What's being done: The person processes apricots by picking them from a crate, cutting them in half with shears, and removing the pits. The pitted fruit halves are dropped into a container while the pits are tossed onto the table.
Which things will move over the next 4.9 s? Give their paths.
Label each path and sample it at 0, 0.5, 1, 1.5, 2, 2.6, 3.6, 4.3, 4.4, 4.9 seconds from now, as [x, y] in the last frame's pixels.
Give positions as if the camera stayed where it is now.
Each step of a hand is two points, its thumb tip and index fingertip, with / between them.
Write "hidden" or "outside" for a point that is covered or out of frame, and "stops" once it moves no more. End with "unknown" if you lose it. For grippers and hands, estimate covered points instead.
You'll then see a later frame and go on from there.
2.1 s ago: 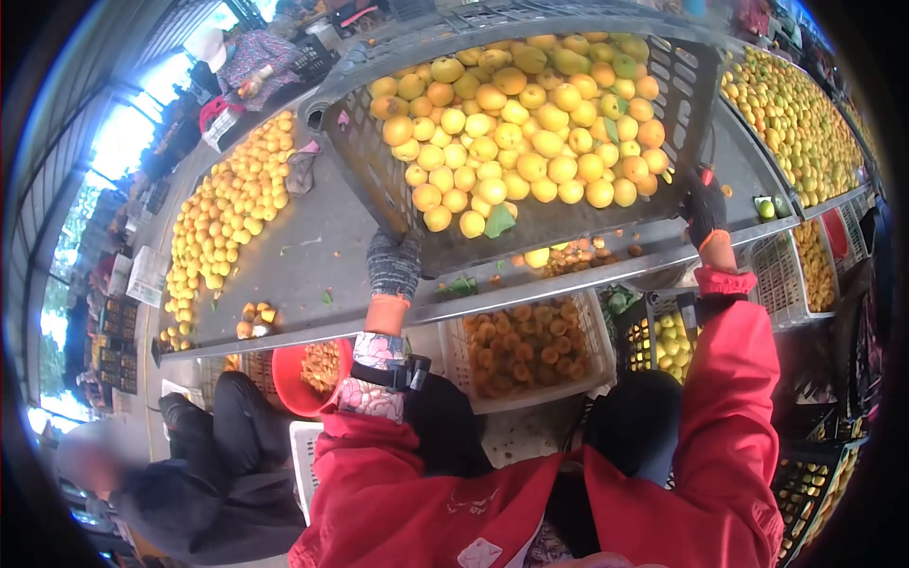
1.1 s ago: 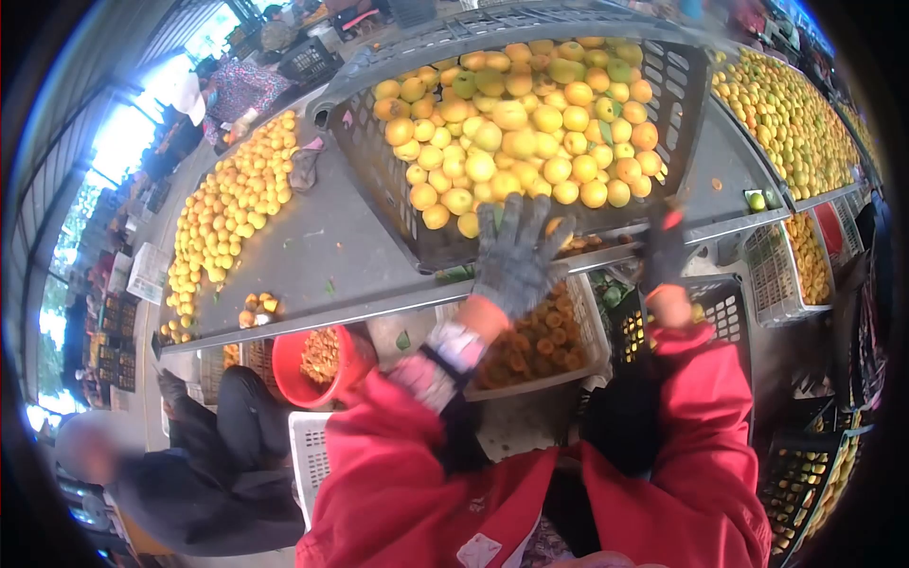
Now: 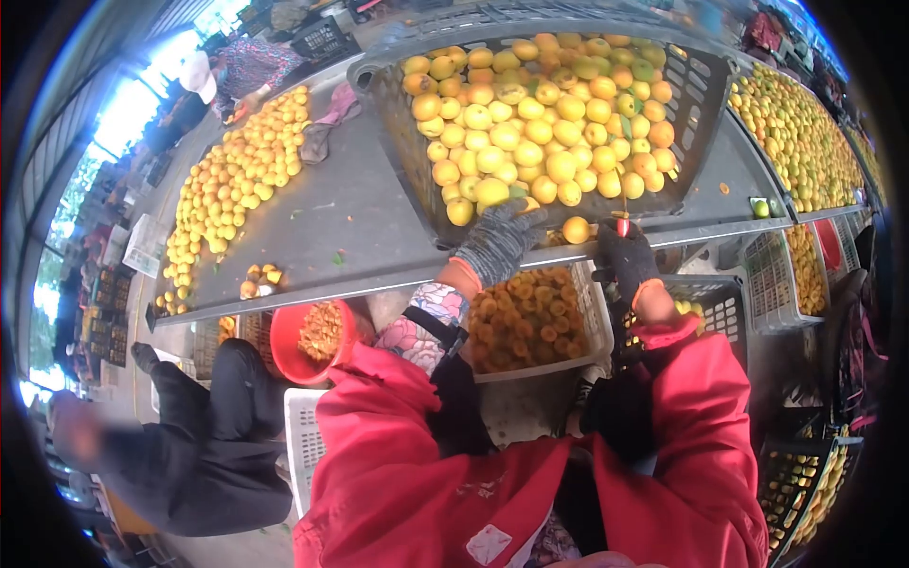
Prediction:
red-handled curved cutting tool: [623, 217] [677, 177] [637, 191] [591, 229] [556, 263] [560, 269] [574, 295] [577, 288] stops
orange-yellow apricot: [575, 230] [568, 219] [560, 208] [545, 225] [537, 265] [539, 271] [527, 262] [537, 254] [538, 254] [545, 257]
left hand: [523, 247]/[542, 231] [585, 249]/[575, 229] [567, 229]/[565, 190] [566, 252]/[555, 209] [549, 289]/[549, 257] [548, 301]/[551, 264] [532, 281]/[552, 248] [541, 264]/[545, 233] [539, 261]/[547, 238] [545, 263]/[554, 244]
right hand: [603, 230]/[600, 227] [656, 194]/[654, 184] [610, 204]/[610, 197] [576, 246]/[579, 239] [555, 273]/[562, 254] [552, 298]/[549, 278] [581, 311]/[585, 299] stops

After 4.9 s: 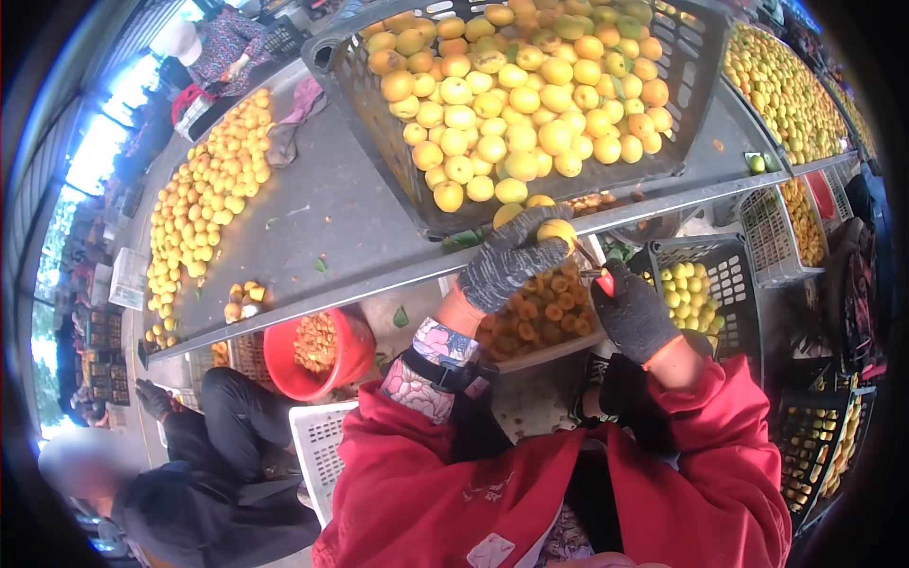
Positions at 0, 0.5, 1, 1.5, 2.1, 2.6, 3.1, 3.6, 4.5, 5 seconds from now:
red-handled curved cutting tool: [594, 266] [589, 267] [590, 272] [599, 252] [637, 232] [651, 245] [680, 211] [661, 217] [574, 289] [628, 185]
orange-yellow apricot: [557, 236] [562, 233] [569, 235] [584, 261] [597, 250] [560, 249] [574, 264] [571, 281] hidden hidden
left hand: [557, 242]/[563, 219] [565, 241]/[574, 228] [566, 238]/[580, 231] [578, 260]/[583, 229] [585, 262]/[579, 214] [569, 249]/[573, 233] [584, 285]/[576, 221] [584, 286]/[588, 235] [571, 277]/[574, 233] [558, 247]/[529, 221]
right hand: [597, 285]/[604, 277] [584, 285]/[592, 281] [579, 291]/[587, 277] [577, 274]/[578, 250] [620, 241]/[594, 265] [624, 250]/[613, 239] [643, 188]/[635, 220] [615, 202]/[613, 236] [567, 300]/[575, 275] [618, 193]/[627, 175]

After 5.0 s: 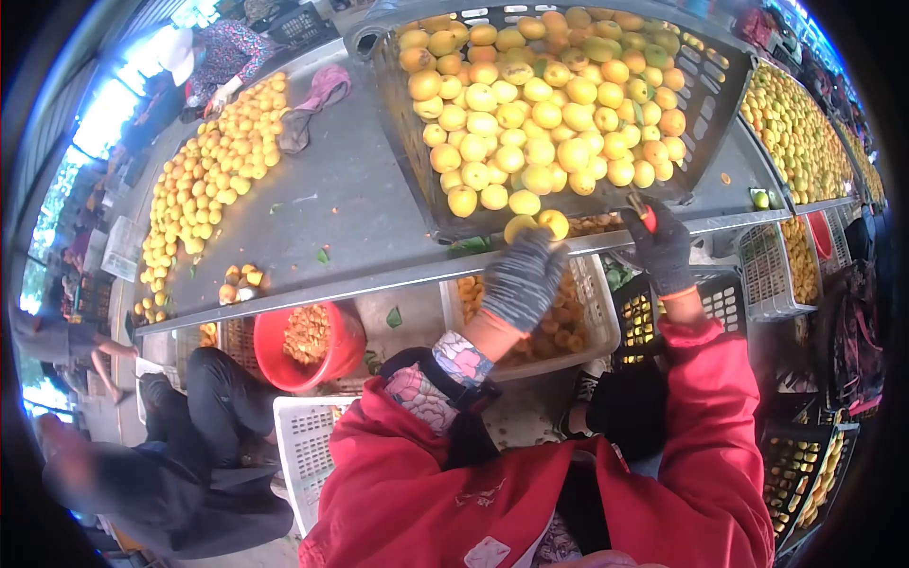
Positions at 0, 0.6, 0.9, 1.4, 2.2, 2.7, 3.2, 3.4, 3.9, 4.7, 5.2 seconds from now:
red-handled curved cutting tool: [641, 209] [631, 226] [607, 242] [597, 264] [593, 255] [621, 263] [614, 295] [615, 295] [607, 292] [612, 287] [603, 284]
yellow apricot: [520, 229] [530, 223] [557, 240] [568, 266] [569, 259] [578, 268] [570, 270] [571, 272] [579, 266] stops
left hand: [567, 262]/[542, 234] [550, 238]/[529, 194] [552, 263]/[560, 229] [582, 296]/[584, 246] [583, 287]/[583, 251] [589, 296]/[594, 248] [579, 293]/[588, 256] [580, 291]/[587, 258] [571, 280]/[583, 250] [584, 280]/[593, 247] [571, 251]/[587, 250]
right hand: [630, 216]/[640, 199] [618, 248]/[623, 234] [597, 270]/[603, 255] [597, 276]/[601, 263] [593, 270]/[595, 257] [599, 312]/[593, 307] [617, 314]/[624, 303] [620, 312]/[624, 303] [605, 314]/[613, 298] [620, 308]/[627, 298] [596, 305]/[605, 300]

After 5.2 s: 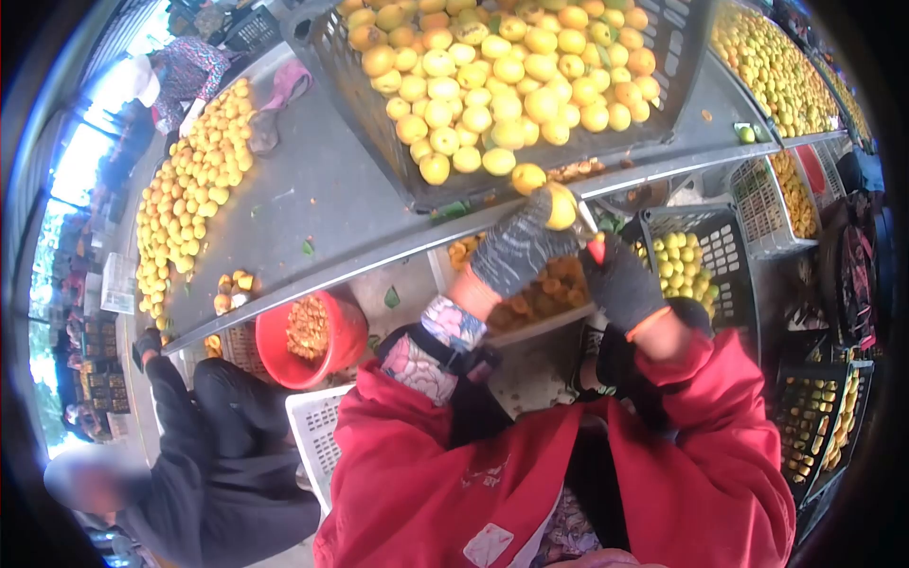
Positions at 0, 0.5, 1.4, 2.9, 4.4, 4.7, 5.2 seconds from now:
red-handled curved cutting tool: [591, 231] [578, 232] [553, 212] [622, 230] [611, 211] [632, 185] [645, 183]
yellow apricot: [558, 207] [560, 202] [544, 231] [583, 232] [580, 209] stops
left hand: [549, 200]/[567, 198] [561, 217]/[562, 197] [529, 196]/[562, 211] [582, 228]/[579, 192] [579, 211]/[581, 174] [569, 204]/[559, 158] [530, 178]/[565, 185]
right hand: [586, 253]/[595, 248] [567, 247]/[578, 243] [540, 251]/[547, 191] [571, 248]/[578, 216] [575, 226]/[577, 203] [594, 210]/[587, 206] [635, 191]/[601, 207]

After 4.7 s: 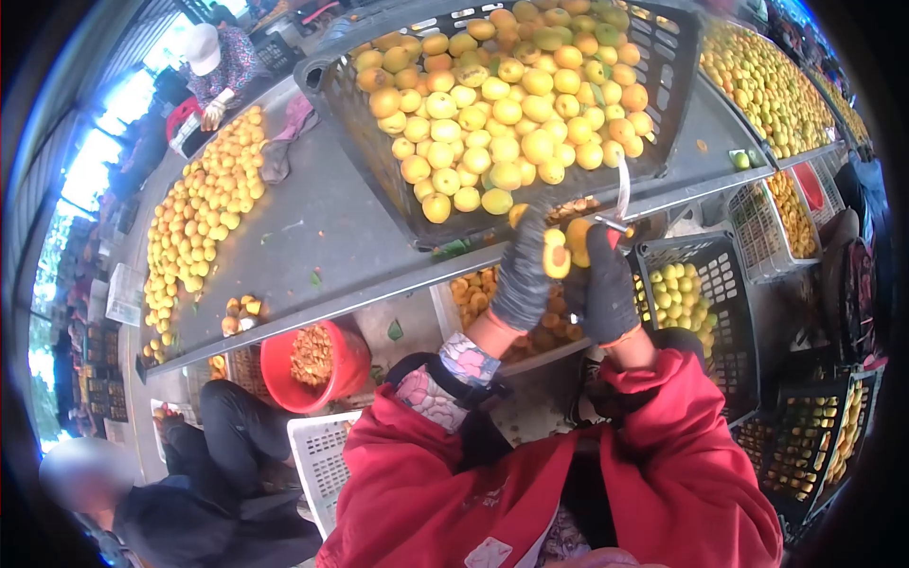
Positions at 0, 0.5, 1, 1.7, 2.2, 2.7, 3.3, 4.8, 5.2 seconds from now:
red-handled curved cutting tool: [618, 223] [630, 221] [577, 260] [694, 233] [676, 204] [678, 212] [588, 265] [658, 227] [660, 227]
yellow apricot: [565, 248] [572, 247] [550, 257] [581, 291] [582, 296] [574, 301] [558, 302] hidden hidden
left hand: [559, 243]/[549, 201] [523, 219]/[555, 225] [522, 228]/[553, 230] [574, 252]/[595, 284] [578, 302]/[582, 252] [581, 304]/[575, 252] [574, 274]/[584, 256] [483, 309]/[477, 301] [484, 302]/[470, 292]
right hand: [580, 248]/[575, 244] [621, 229]/[589, 245] [561, 281]/[572, 245] [662, 203]/[651, 238] [637, 190]/[634, 223] [646, 195]/[636, 233] [579, 274]/[585, 240] [634, 231]/[637, 208] [636, 234]/[637, 209]

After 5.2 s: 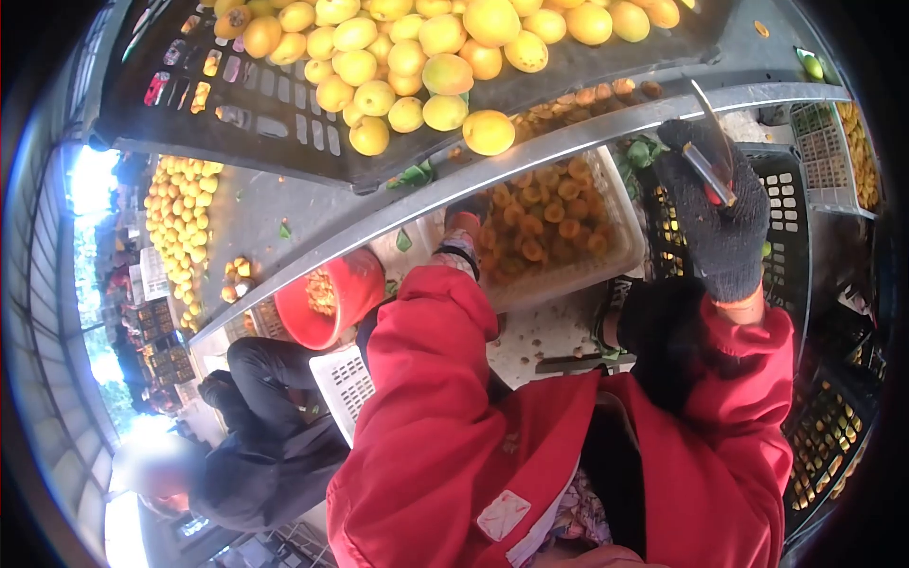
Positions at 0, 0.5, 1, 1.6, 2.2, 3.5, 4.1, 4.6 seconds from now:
red-handled curved cutting tool: [714, 168] [700, 156] [694, 159] [715, 136] [676, 120] [577, 139] [548, 183] [535, 182]
yellow apricot: [445, 111] [445, 111] [445, 111] [445, 111] [450, 109] [463, 156] [500, 190] [504, 188]
left hand: [488, 210]/[472, 198] [495, 227]/[497, 210] [514, 232]/[495, 212] [599, 263]/[590, 238] [516, 133]/[446, 128] [491, 190]/[471, 142] [534, 241]/[515, 160] [543, 224]/[517, 157]
right hand: [671, 171]/[676, 127] [656, 161]/[670, 128] [656, 162]/[661, 126] [686, 147]/[697, 130] [666, 150]/[677, 134] [549, 171]/[552, 145] [542, 207]/[544, 181] [539, 194]/[545, 170]

